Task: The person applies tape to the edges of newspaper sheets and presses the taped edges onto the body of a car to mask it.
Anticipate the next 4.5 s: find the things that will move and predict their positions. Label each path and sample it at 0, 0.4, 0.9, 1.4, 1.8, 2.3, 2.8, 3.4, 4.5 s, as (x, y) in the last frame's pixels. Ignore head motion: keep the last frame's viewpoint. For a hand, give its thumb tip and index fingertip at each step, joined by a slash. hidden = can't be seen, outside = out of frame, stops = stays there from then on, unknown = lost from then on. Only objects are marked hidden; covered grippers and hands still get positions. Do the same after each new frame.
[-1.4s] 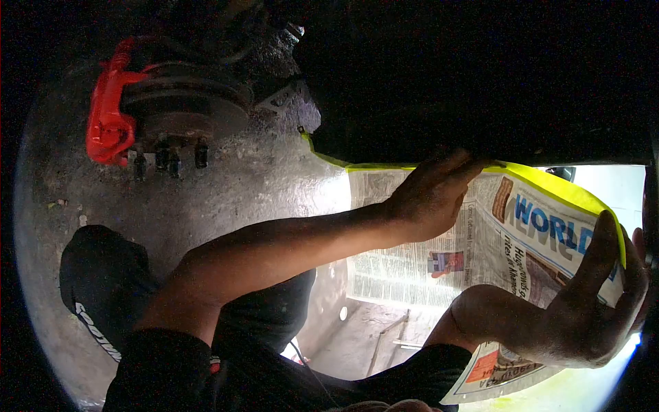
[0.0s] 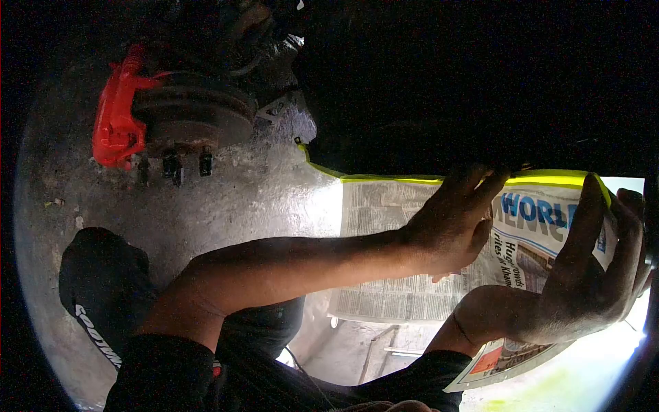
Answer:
newspaper sheet edged with yellow tape: (482, 263) (481, 261) (478, 255) (476, 253) (476, 254) (488, 261) (491, 268) (498, 277) (499, 275)
left hand: (482, 221)/(504, 166) (462, 209)/(500, 169) (424, 187)/(452, 155) (412, 190)/(443, 162) (410, 196)/(444, 168) (474, 205)/(504, 162) (488, 228)/(512, 174) (520, 228)/(549, 164) (518, 245)/(556, 159)
right hand: (592, 200)/(604, 187) (592, 202)/(605, 193) (588, 192)/(602, 187) (589, 194)/(603, 190) (586, 190)/(599, 185) (591, 199)/(602, 194) (579, 199)/(593, 191) (590, 165)/(610, 176) (591, 170)/(606, 184)

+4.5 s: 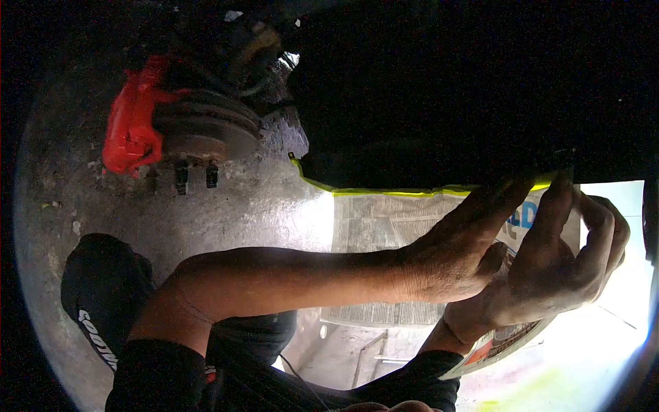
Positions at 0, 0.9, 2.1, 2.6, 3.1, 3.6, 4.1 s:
newspaper sheet edged with yellow tape: (474, 276) (478, 286) (460, 265) (460, 265) (494, 263) (494, 264) (502, 270)
left hand: (493, 250)/(525, 174) (526, 213)/(571, 162) (424, 240)/(464, 208) (403, 233)/(442, 209) (509, 220)/(541, 163) (505, 214)/(554, 165) (528, 226)/(568, 166)
right hand: (556, 182)/(569, 193) (465, 329)/(495, 307) (484, 281)/(482, 270) (464, 275)/(458, 271) (461, 274)/(450, 270) (460, 281)/(452, 275) (457, 284)/(448, 282)

